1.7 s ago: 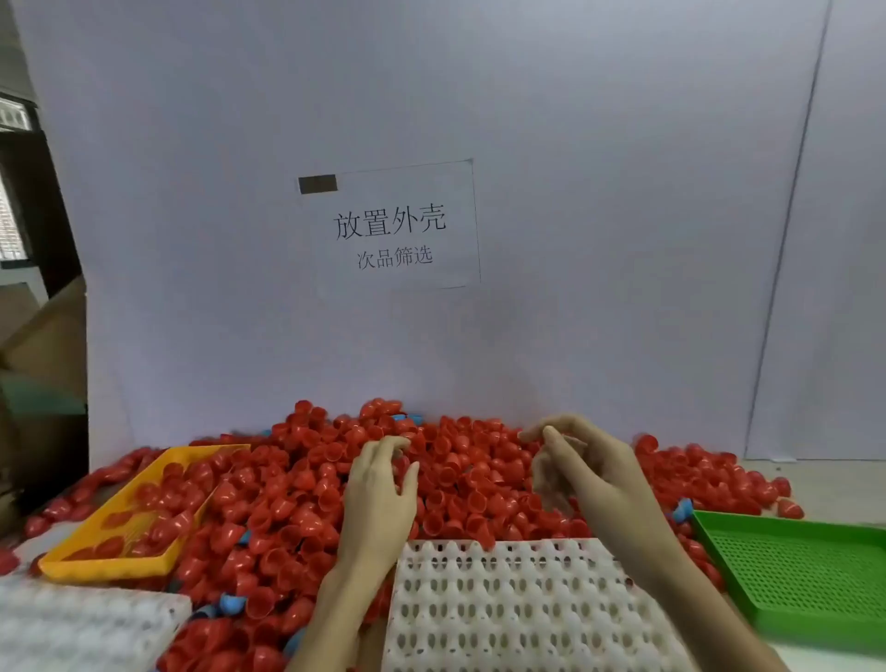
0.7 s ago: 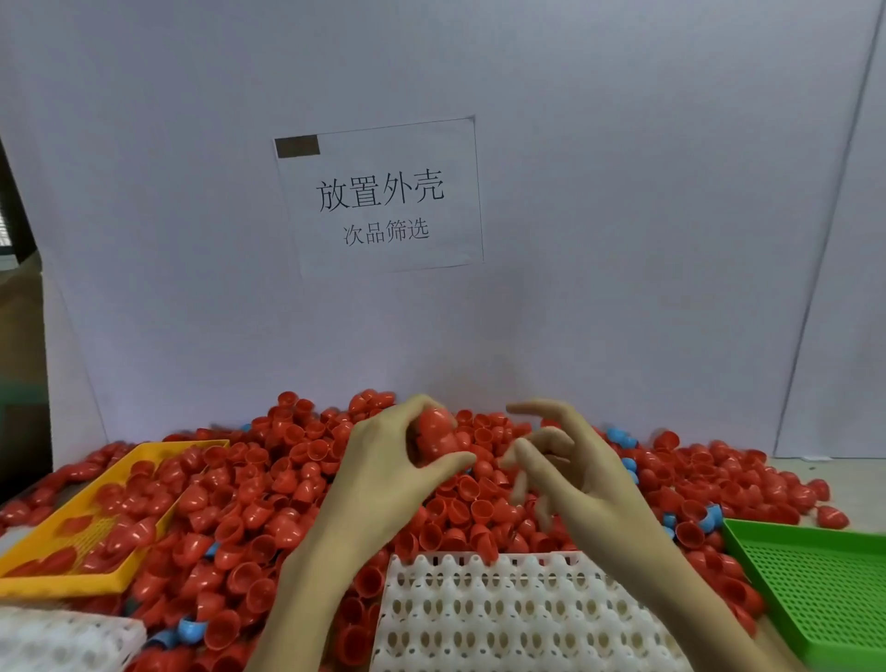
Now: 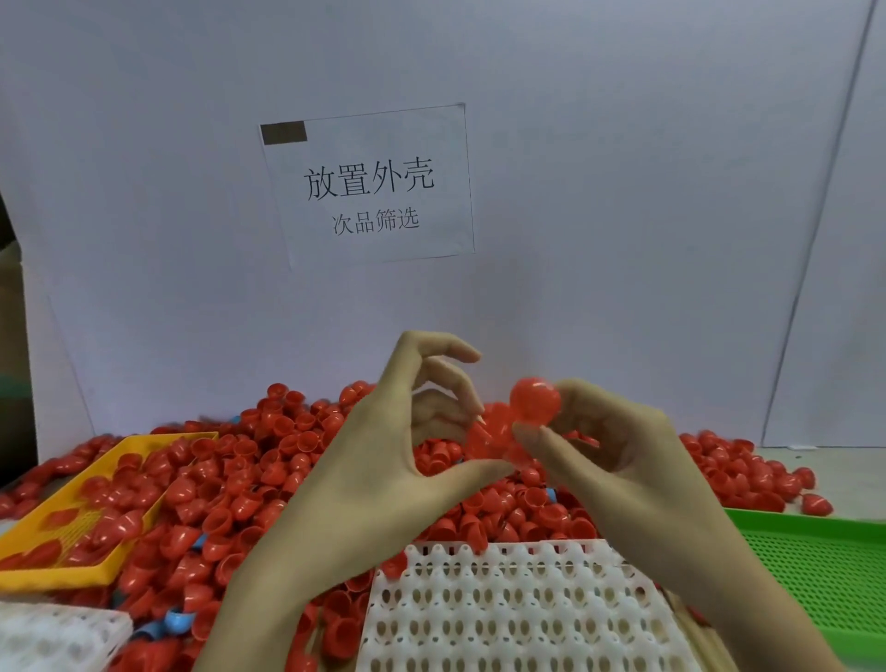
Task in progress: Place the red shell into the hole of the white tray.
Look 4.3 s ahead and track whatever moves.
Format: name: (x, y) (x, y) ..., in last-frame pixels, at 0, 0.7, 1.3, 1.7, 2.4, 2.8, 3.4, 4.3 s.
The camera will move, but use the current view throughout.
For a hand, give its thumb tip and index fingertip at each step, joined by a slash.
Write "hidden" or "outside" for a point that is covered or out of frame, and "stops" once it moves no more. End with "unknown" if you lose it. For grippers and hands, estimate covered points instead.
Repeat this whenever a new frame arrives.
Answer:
red plastic shell: (512, 420) (483, 446) (465, 462) (461, 508) (449, 557) (403, 550) (388, 559) (389, 562)
left hand: (519, 469)/(480, 356) (435, 472)/(434, 442) (465, 462)/(465, 416) (458, 494)/(445, 455) (361, 539)/(372, 540) (363, 547)/(397, 523) (353, 529)/(360, 497) (374, 526)/(369, 489)
right hand: (525, 430)/(509, 424) (519, 473)/(541, 423) (471, 487)/(466, 445) (470, 499)/(452, 483) (456, 541)/(445, 529) (411, 529)/(402, 522) (395, 539)/(382, 530) (506, 549)/(490, 564)

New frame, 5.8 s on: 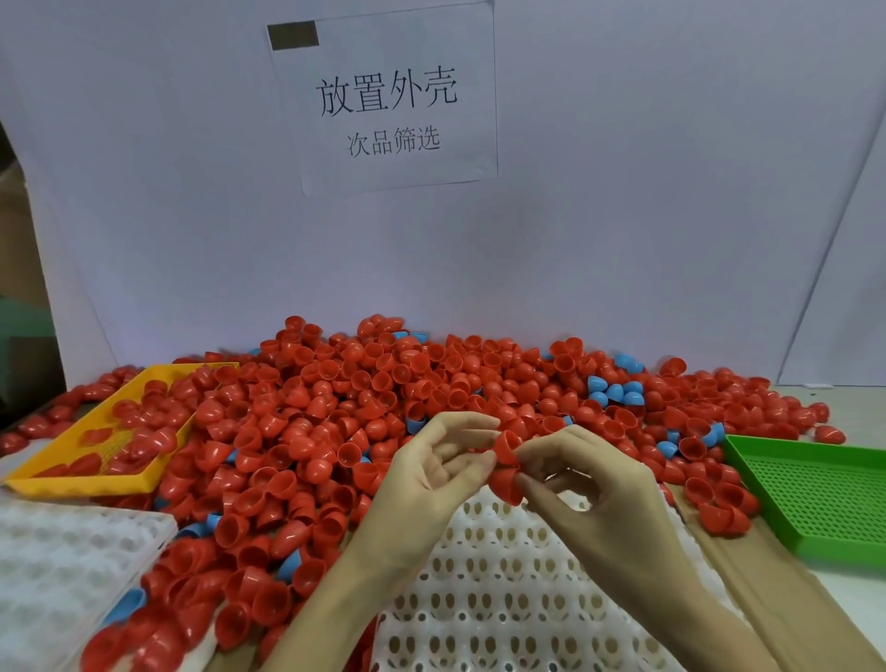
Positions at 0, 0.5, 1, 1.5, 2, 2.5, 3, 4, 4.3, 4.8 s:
red plastic shell: (507, 468) (516, 487) (457, 470) (440, 474) stops
red plastic shell: hidden hidden hidden hidden hidden (522, 440) (556, 479) (531, 447) (519, 444) (527, 503)
left hand: (492, 455)/(498, 421) (386, 445)/(396, 442) (413, 453)/(434, 423) (386, 438)/(401, 407) (415, 448)/(430, 420) (486, 507)/(513, 466) (553, 524)/(537, 491) (497, 439)/(515, 433) (488, 439)/(526, 471) (515, 460)/(533, 474)
right hand: (514, 483)/(511, 459) (521, 487)/(513, 473) (460, 453)/(452, 446) (462, 460)/(452, 464) (447, 449)/(451, 448) (556, 444)/(536, 431) (563, 456)/(532, 444) (571, 459)/(554, 451) (571, 451)/(553, 443) (530, 508)/(519, 497)

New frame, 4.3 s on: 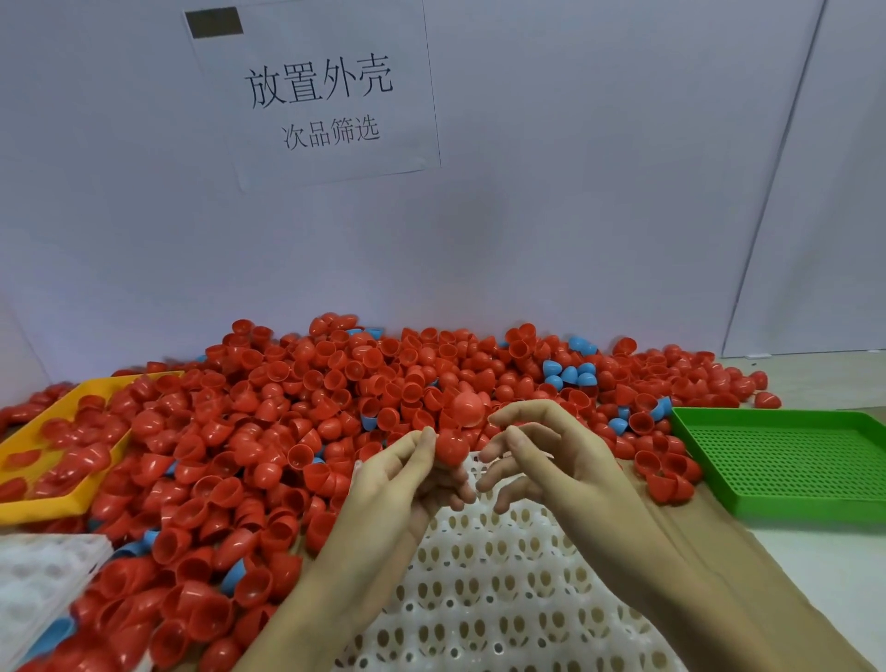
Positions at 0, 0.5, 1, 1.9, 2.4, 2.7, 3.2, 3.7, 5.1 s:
red plastic shell: (460, 430) (467, 488) (436, 467) (417, 466) stops
red plastic shell: hidden hidden hidden hidden (387, 406) (399, 390) (465, 446) (477, 446) (457, 489)
left hand: (429, 427)/(469, 456) (455, 446)/(476, 458) (328, 443)/(338, 434) (337, 437)/(351, 430) (332, 433)/(345, 425) (359, 430)/(358, 412) (456, 459)/(452, 429) (460, 461)/(459, 419) (439, 442)/(471, 495)
right hand: (510, 432)/(494, 426) (471, 492)/(462, 483) (443, 453)/(437, 446) (422, 404)/(408, 402) (396, 415)/(391, 389) (407, 397)/(421, 373) (482, 451)/(490, 434) (502, 457)/(493, 416) (484, 486)/(472, 471)

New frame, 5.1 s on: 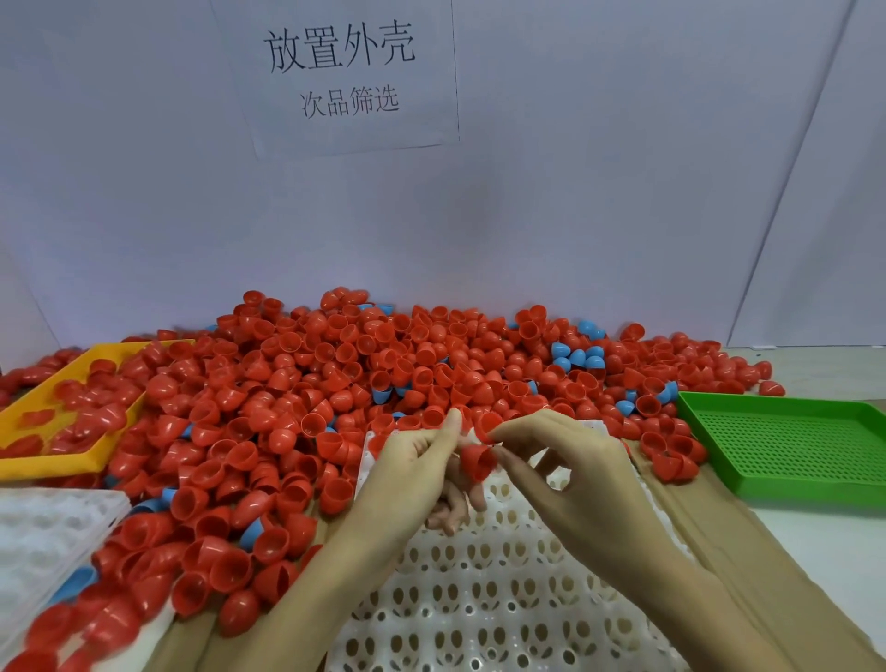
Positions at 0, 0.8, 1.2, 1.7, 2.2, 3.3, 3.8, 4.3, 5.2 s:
red plastic shell: (479, 452) (463, 430) (458, 444) stops
red plastic shell: hidden hidden hidden hidden hidden (479, 418) (505, 398) (482, 425) (487, 427)
left hand: (456, 410)/(486, 463) (507, 522)/(503, 476) (499, 520)/(498, 492) (432, 444)/(446, 406) (427, 460)/(427, 433) (445, 449)/(449, 429) (468, 440)/(465, 401) (481, 435)/(487, 424) (460, 406)/(483, 403)
right hand: (499, 454)/(489, 439) (482, 410)/(463, 413) (460, 434)/(457, 422) (502, 394)/(464, 385) (483, 399)/(456, 385) (483, 404)/(466, 403) (526, 378)/(505, 380) (527, 416)/(504, 397) (504, 456)/(502, 413)

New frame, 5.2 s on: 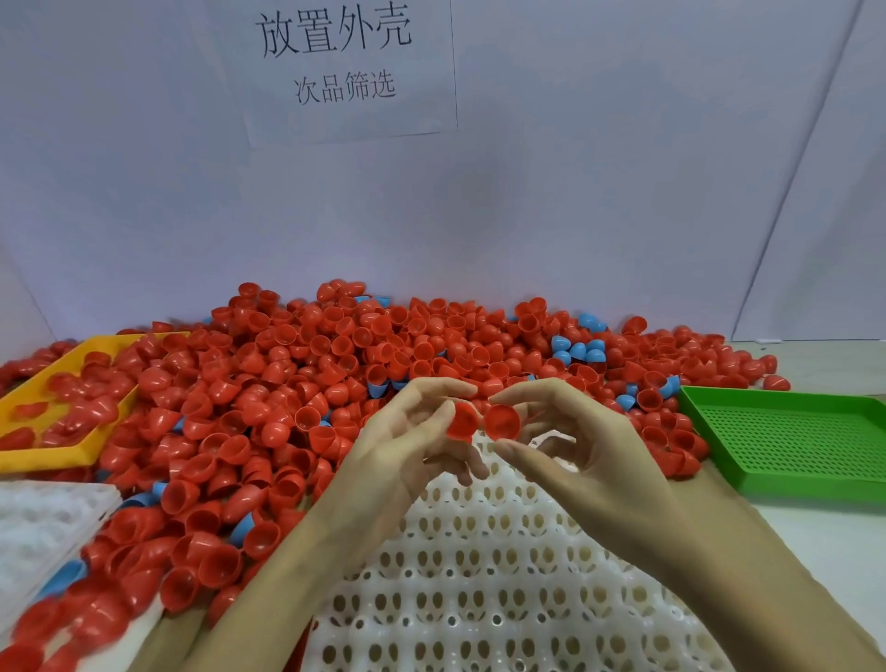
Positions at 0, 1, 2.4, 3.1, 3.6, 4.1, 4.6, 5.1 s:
red plastic shell: (482, 421) (489, 449) (486, 438) stops
red plastic shell: hidden hidden hidden (434, 348) (457, 411) (453, 407) (476, 429) (486, 431)
left hand: (454, 400)/(478, 397) (531, 490)/(488, 442) (471, 462)/(445, 481) (462, 447)/(439, 473) (490, 438)/(462, 419) (448, 425)/(456, 398) (453, 426)/(481, 404) (502, 458)/(490, 396)
right hand: (498, 452)/(496, 407) (502, 457)/(507, 429) (461, 365)/(451, 360) (462, 346)/(462, 356) (489, 416)/(484, 429) (511, 359)/(499, 355) (495, 435)/(483, 398) (501, 445)/(494, 423)

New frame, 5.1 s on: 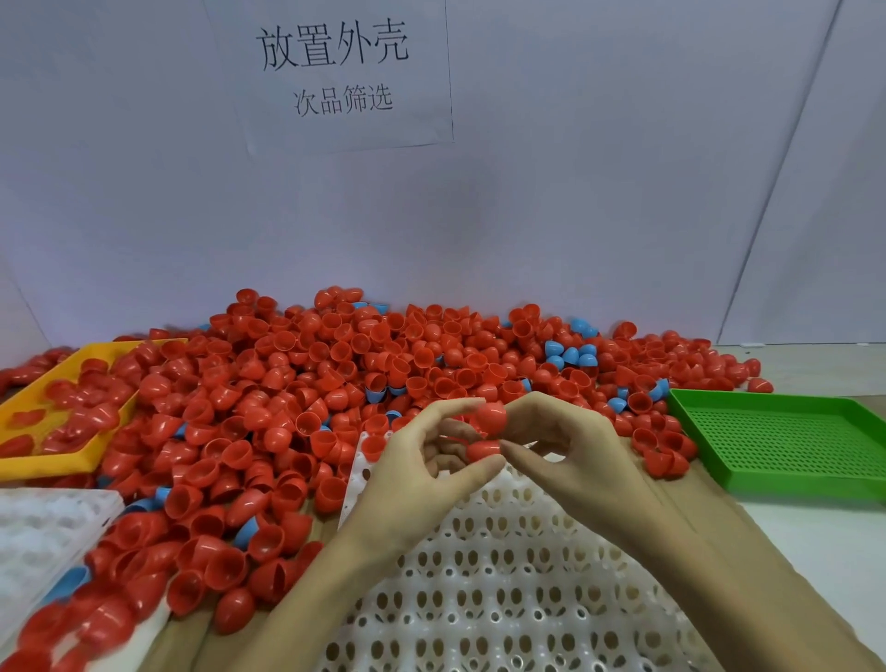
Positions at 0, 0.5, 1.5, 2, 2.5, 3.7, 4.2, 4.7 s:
red plastic shell: (486, 434) (511, 421) (534, 434) (513, 439) stops
red plastic shell: hidden hidden hidden hidden (454, 415) (465, 427) (540, 413) (540, 437)
left hand: (501, 460)/(488, 400) (483, 424)/(462, 399) (475, 468)/(472, 464) (333, 438)/(329, 426) (453, 434)/(448, 398) (463, 419)/(500, 446) (483, 436)/(500, 463) (517, 507)/(521, 500)
right hand: (499, 447)/(492, 426) (517, 433)/(512, 416) (519, 435)/(506, 427) (537, 424)/(519, 418) (520, 425)/(503, 407) (498, 439)/(487, 411) (551, 418)/(542, 402) (542, 434)/(535, 424)

